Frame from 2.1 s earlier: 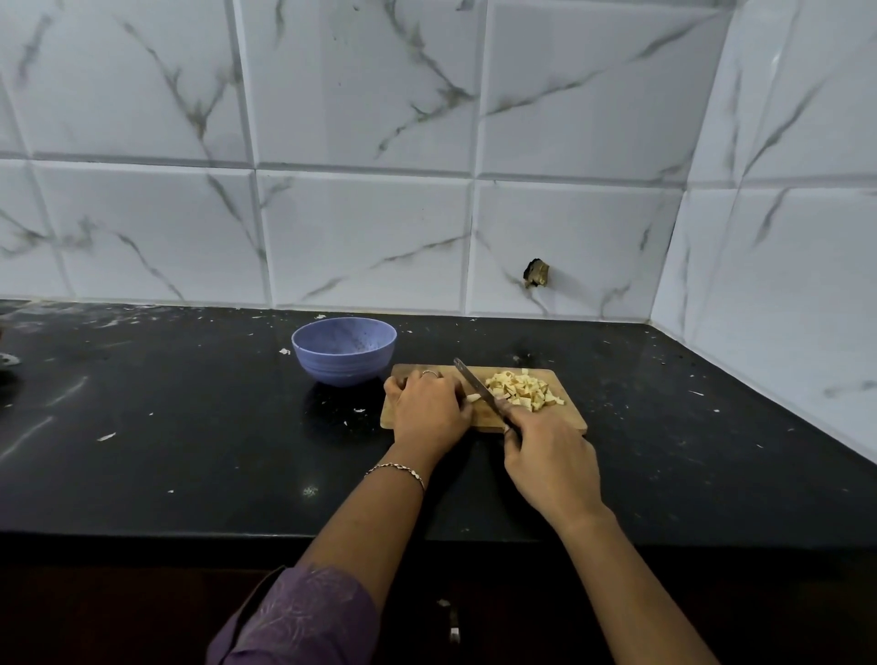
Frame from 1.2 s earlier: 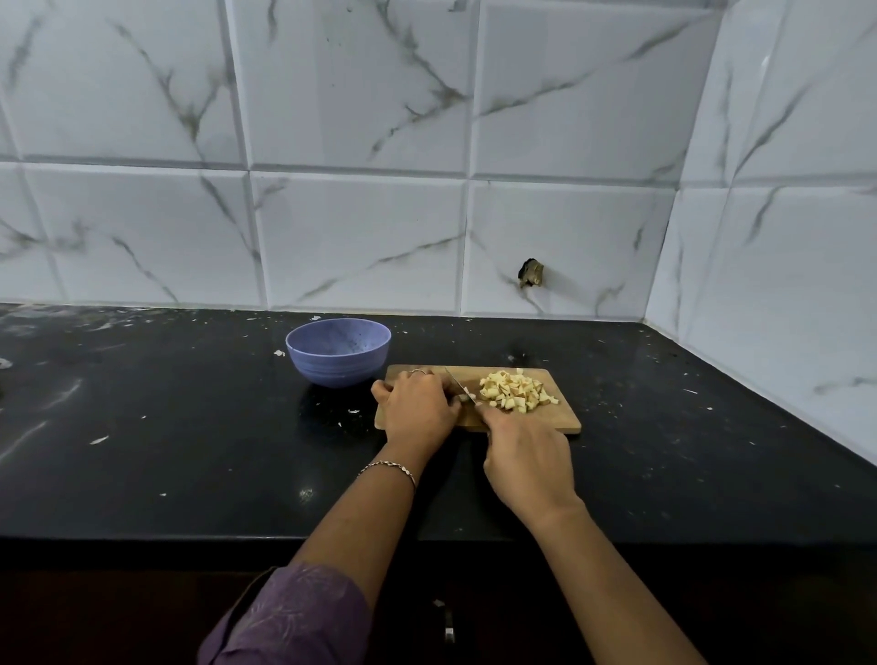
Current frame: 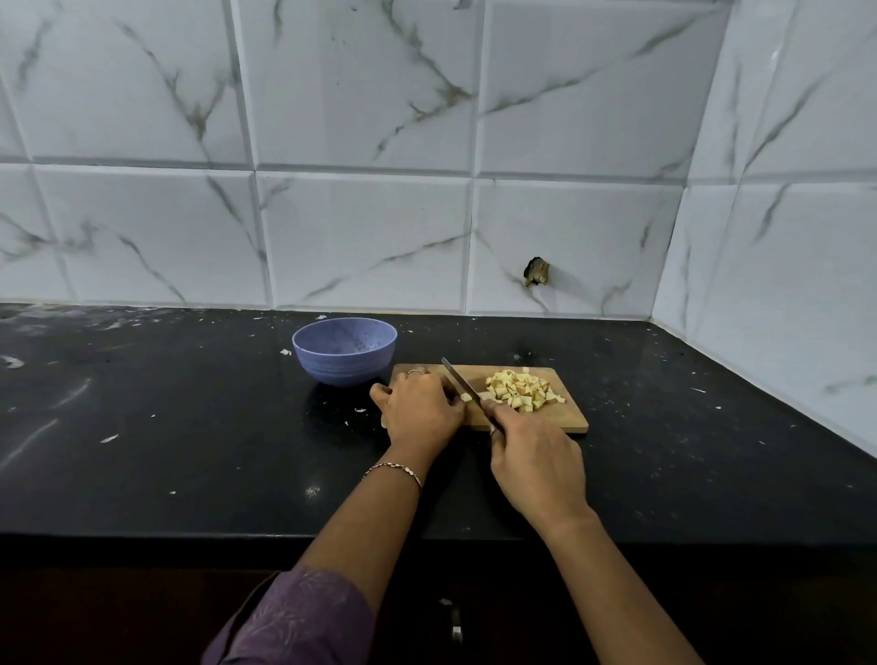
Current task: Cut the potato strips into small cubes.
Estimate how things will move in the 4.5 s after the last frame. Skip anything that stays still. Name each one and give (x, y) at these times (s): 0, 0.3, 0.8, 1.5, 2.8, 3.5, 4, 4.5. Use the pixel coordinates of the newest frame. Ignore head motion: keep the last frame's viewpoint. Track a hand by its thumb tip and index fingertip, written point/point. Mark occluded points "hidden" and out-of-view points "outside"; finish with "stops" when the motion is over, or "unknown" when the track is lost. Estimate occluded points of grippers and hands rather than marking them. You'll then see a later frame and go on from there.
bunch of pale potato strips: hidden hidden hidden (437, 394) (465, 398) stops
right hand: (490, 417)/(482, 378) (493, 423)/(479, 399) (509, 418)/(498, 375) (501, 417)/(493, 383) (503, 418)/(493, 381) (503, 415)/(494, 375) (497, 422)/(482, 383) (494, 422)/(480, 383)

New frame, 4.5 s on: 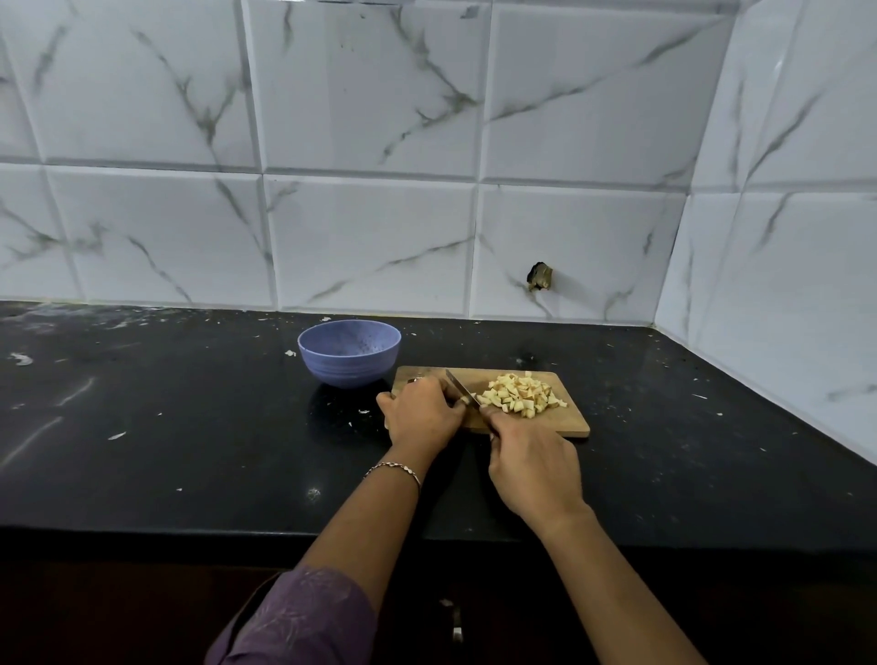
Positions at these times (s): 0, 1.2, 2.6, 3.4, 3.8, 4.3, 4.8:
small knife with black handle: (474, 400) (479, 405) (487, 401) (501, 409) (497, 396) (480, 410) (491, 387)
left hand: (461, 393)/(455, 396) (463, 390)/(460, 395) (462, 389)/(461, 391) (479, 394)/(491, 364) (463, 386)/(460, 341) (429, 389)/(415, 387) (451, 389)/(438, 381)
right hand: (497, 425)/(482, 386) (496, 428)/(489, 419) (506, 424)/(498, 399) (511, 421)/(516, 415) (512, 416)/(521, 414) (494, 425)/(496, 414) (504, 413)/(499, 375)

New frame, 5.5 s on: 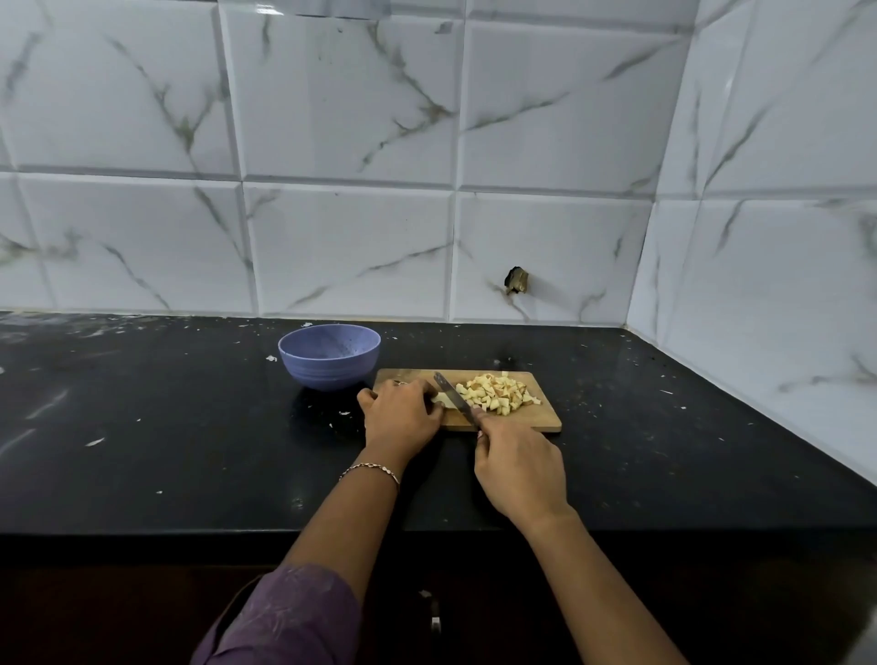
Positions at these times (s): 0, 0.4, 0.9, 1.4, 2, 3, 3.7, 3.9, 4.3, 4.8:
small knife with black handle: (463, 406) (455, 402) (459, 405) (454, 408) (442, 401) (436, 402) (458, 391) (474, 385) stops
left hand: (439, 398)/(433, 390) (437, 396)/(433, 394) (435, 395)/(431, 390) (435, 394)/(429, 398) (433, 392)/(428, 399) (420, 396)/(420, 401) (425, 397)/(422, 388) (451, 403)/(440, 375) (448, 397)/(438, 375) (448, 394)/(444, 390)
right hand: (477, 422)/(471, 390) (468, 424)/(458, 391) (472, 423)/(465, 403) (467, 427)/(458, 402) (456, 426)/(447, 408) (451, 431)/(442, 413) (470, 408)/(466, 388) (487, 402)/(483, 383) stops

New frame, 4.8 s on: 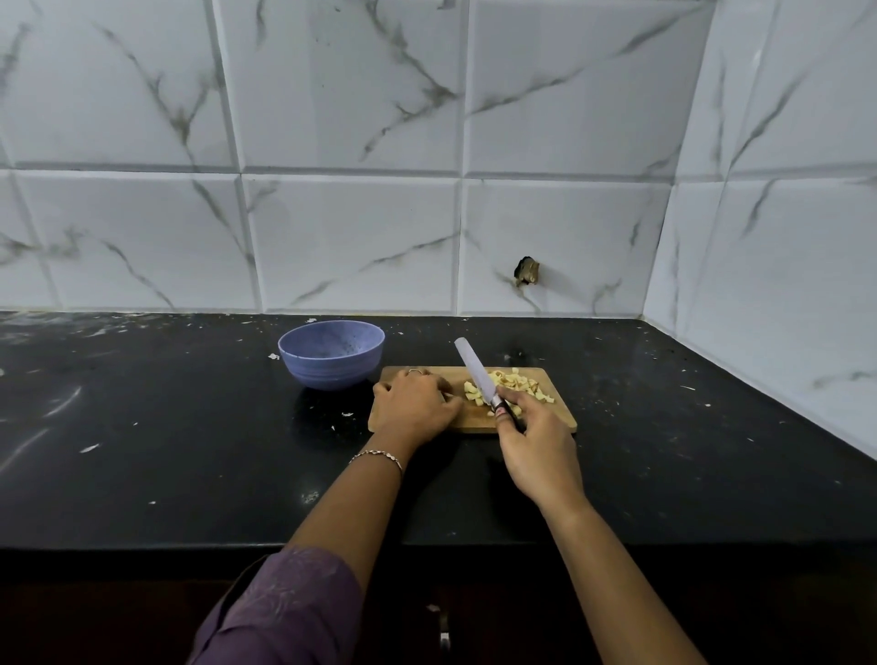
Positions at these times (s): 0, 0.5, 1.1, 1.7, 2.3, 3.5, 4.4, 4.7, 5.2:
small knife with black handle: (486, 384) (493, 384) (491, 384) (489, 383) (489, 384) (490, 383) (476, 389) (453, 420) (469, 407)
thin potato slice: hidden hidden hidden hidden hidden hidden (414, 359) (400, 381) (433, 402)
left hand: (456, 394)/(452, 388) (451, 385)/(459, 381) (444, 367)/(446, 362) (453, 369)/(455, 365) (456, 372)/(462, 367) (454, 372)/(458, 373) (404, 362)/(403, 362) (390, 390)/(388, 380) (425, 391)/(422, 388)
right hand: (501, 406)/(498, 383) (504, 403)/(501, 379) (502, 403)/(503, 380) (502, 405)/(504, 383) (503, 405)/(505, 385) (504, 401)/(506, 385) (493, 406)/(495, 391) (479, 436)/(478, 424) (494, 419)/(493, 407)

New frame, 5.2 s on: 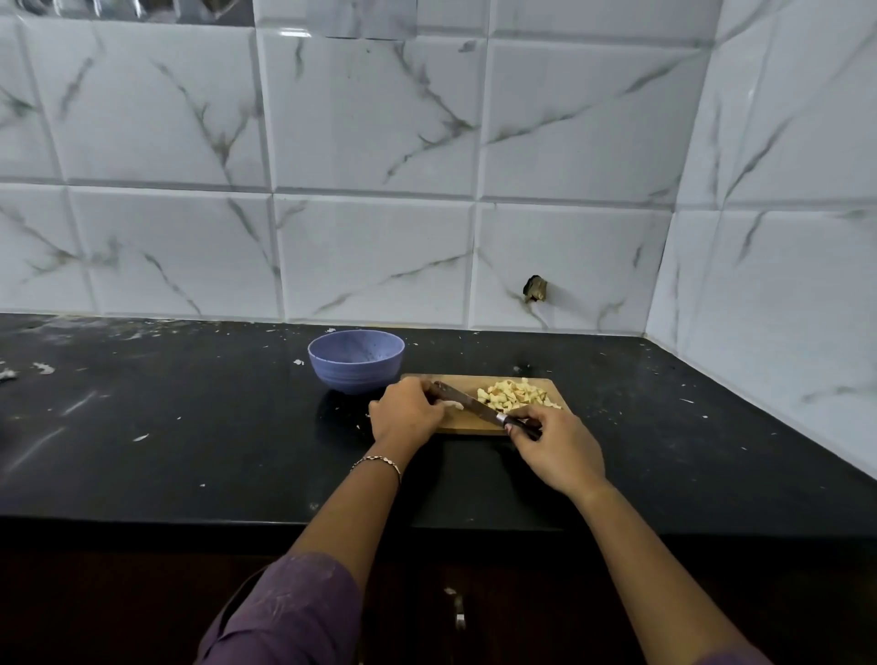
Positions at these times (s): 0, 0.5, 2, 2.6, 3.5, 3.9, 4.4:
small knife with black handle: (484, 410) (484, 406) (475, 415) (479, 414) (507, 401) (510, 398) (493, 413)
thin potato slice: (451, 404) (452, 401) (457, 411) (456, 408) (474, 409) (482, 409) (459, 411)
left hand: (443, 395)/(439, 392) (448, 399)/(444, 397) (449, 402)/(443, 386) (451, 402)/(442, 384) (482, 399)/(475, 385) (468, 378)/(464, 373) (454, 402)/(436, 404)
right hand: (507, 421)/(506, 411) (503, 428)/(500, 395) (497, 434)/(490, 402) (507, 441)/(495, 410) (522, 423)/(518, 396) (524, 421)/(522, 394) (511, 425)/(508, 403)

